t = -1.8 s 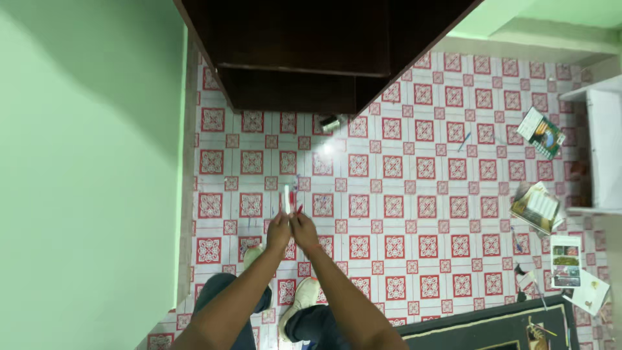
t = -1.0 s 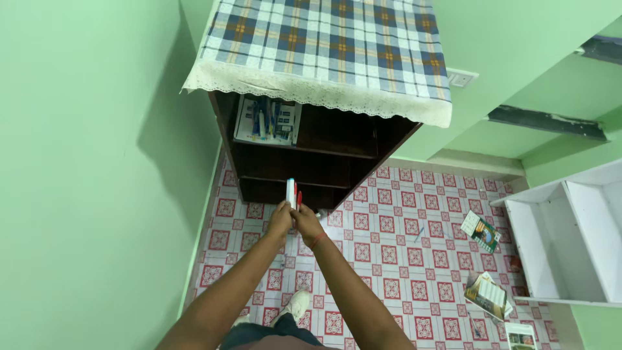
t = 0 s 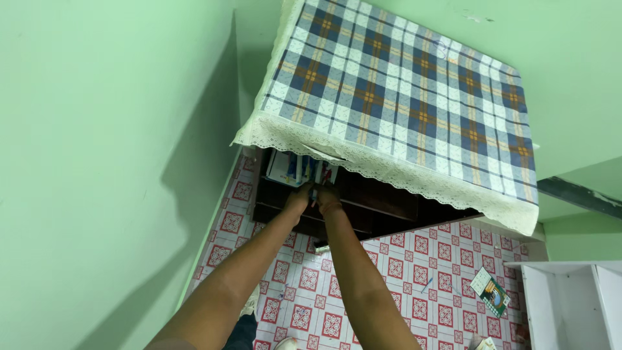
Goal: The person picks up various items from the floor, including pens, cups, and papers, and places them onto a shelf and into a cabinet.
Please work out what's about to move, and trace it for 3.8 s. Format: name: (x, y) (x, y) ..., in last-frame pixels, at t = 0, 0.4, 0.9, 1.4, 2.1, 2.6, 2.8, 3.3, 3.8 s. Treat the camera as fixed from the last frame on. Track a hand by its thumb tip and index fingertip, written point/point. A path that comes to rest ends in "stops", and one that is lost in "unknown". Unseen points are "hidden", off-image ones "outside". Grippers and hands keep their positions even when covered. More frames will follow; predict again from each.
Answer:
left hand: (309, 183)/(312, 191) (307, 186)/(309, 193) (311, 210)/(311, 211) (360, 345)/(355, 343) outside outside outside outside outside
right hand: (312, 182)/(313, 178) (316, 170)/(322, 159) (326, 230)/(332, 211) outside outside outside outside outside outside

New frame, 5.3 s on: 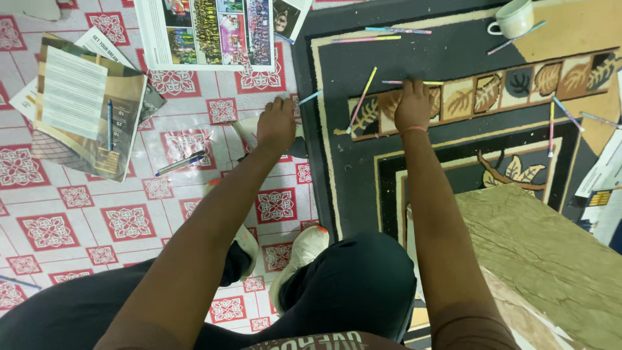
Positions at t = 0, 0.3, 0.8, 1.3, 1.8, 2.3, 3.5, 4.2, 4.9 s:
bunch of colourful pencils and pens: (410, 83) (398, 90) (365, 93) (373, 34) (351, 65) (337, 95) (260, 103) (222, 112) (202, 102)
light blue pencil: (308, 98) (311, 100) (326, 101) (336, 97) (319, 103) (317, 101) hidden hidden hidden
clear pen with dark blue cap: (181, 163) (181, 163) (181, 163) (181, 163) (181, 163) (181, 163) (193, 163) (199, 133) (198, 101)
left hand: (292, 121)/(291, 107) (287, 121)/(285, 108) (320, 125)/(314, 119) (339, 113)/(333, 106) (326, 126)/(320, 120) (322, 120)/(316, 116) (182, 167)/(182, 156) (194, 133)/(192, 129) (168, 102)/(181, 103)
right hand: (405, 98)/(406, 83) (405, 87)/(406, 82) (360, 93)/(371, 90) (378, 41)/(377, 33) (363, 74)/(366, 64) (332, 90)/(336, 92) (249, 97)/(249, 97) (210, 112)/(211, 114) (189, 100)/(192, 98)

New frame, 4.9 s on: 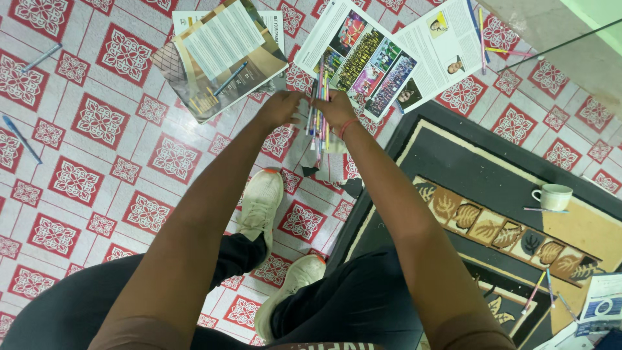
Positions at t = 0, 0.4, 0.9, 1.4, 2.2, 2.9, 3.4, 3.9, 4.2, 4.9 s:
bunch of colourful pencils and pens: (320, 109) (330, 100) (332, 103) (354, 113) hidden hidden hidden outside (27, 41) (25, 51)
blue pen: (230, 79) (237, 73) (323, 92) hidden hidden hidden hidden hidden hidden hidden
blue ballpoint pen: (22, 139) (22, 139) (22, 139) (22, 139) (22, 139) (22, 139) (22, 139) (22, 139) (18, 121) (12, 77)
left hand: (296, 91)/(299, 98) (235, 93)/(233, 78) (314, 96)/(313, 89) (309, 148)/(284, 100) unknown
right hand: (312, 101)/(313, 101) (320, 86)/(322, 86) (326, 91)/(328, 87) (324, 116)/(327, 109) unknown

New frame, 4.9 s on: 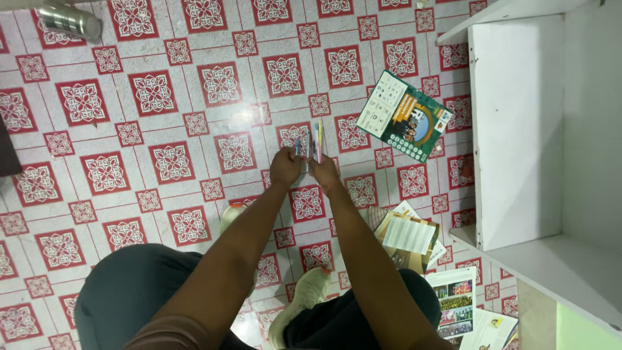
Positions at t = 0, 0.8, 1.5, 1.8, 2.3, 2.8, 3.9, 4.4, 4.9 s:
left hand: (296, 158)/(292, 155) outside unknown
right hand: (308, 159)/(306, 160) outside unknown

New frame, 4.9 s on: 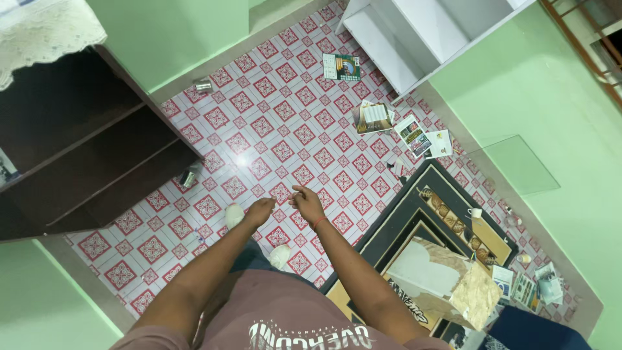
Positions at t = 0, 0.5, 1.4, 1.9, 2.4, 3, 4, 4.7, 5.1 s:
steel cup: (189, 178) (189, 178) (194, 173) (206, 176) (222, 164) (230, 168) (253, 128) (265, 69) (242, 82)
small clear glass: hidden hidden (198, 167) (198, 167) (196, 171) (203, 178) (246, 113) (260, 56) (236, 73)
left hand: (276, 197)/(277, 205) (223, 169)/(222, 169) (195, 182)/(189, 172) (207, 182)/(205, 178) (206, 173)/(196, 175) (209, 174)/(201, 177) (248, 126)/(243, 109) (252, 88)/(244, 79) (209, 96)/(199, 88)
right hand: (296, 195)/(292, 188) (252, 163)/(248, 159) (236, 175)/(234, 172) (228, 176)/(224, 171) (225, 172)/(227, 167) (232, 174)/(234, 165) (257, 141)/(248, 118) (267, 83)/(262, 65) (245, 91)/(239, 78)

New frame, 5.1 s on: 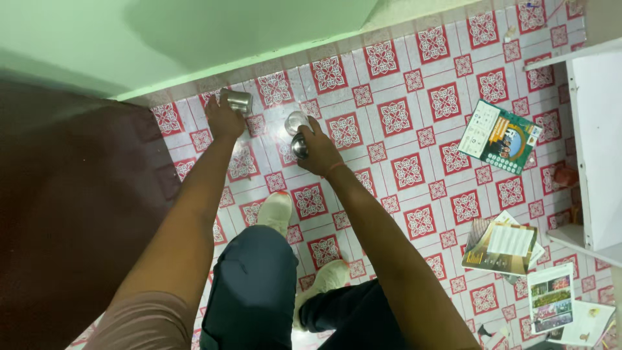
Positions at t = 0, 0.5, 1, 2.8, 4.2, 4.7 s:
steel cup: (300, 146) (319, 127) (613, 253) hidden hidden hidden
steel cup: (237, 101) (247, 85) outside hidden hidden hidden
small clear glass: (296, 122) (314, 105) outside hidden hidden hidden
left hand: (239, 113)/(224, 93) (249, 96)/(251, 91) (561, 225)/(579, 203) unknown
right hand: (300, 159)/(299, 128) (318, 146)/(319, 114) (538, 261)/(601, 197) unknown

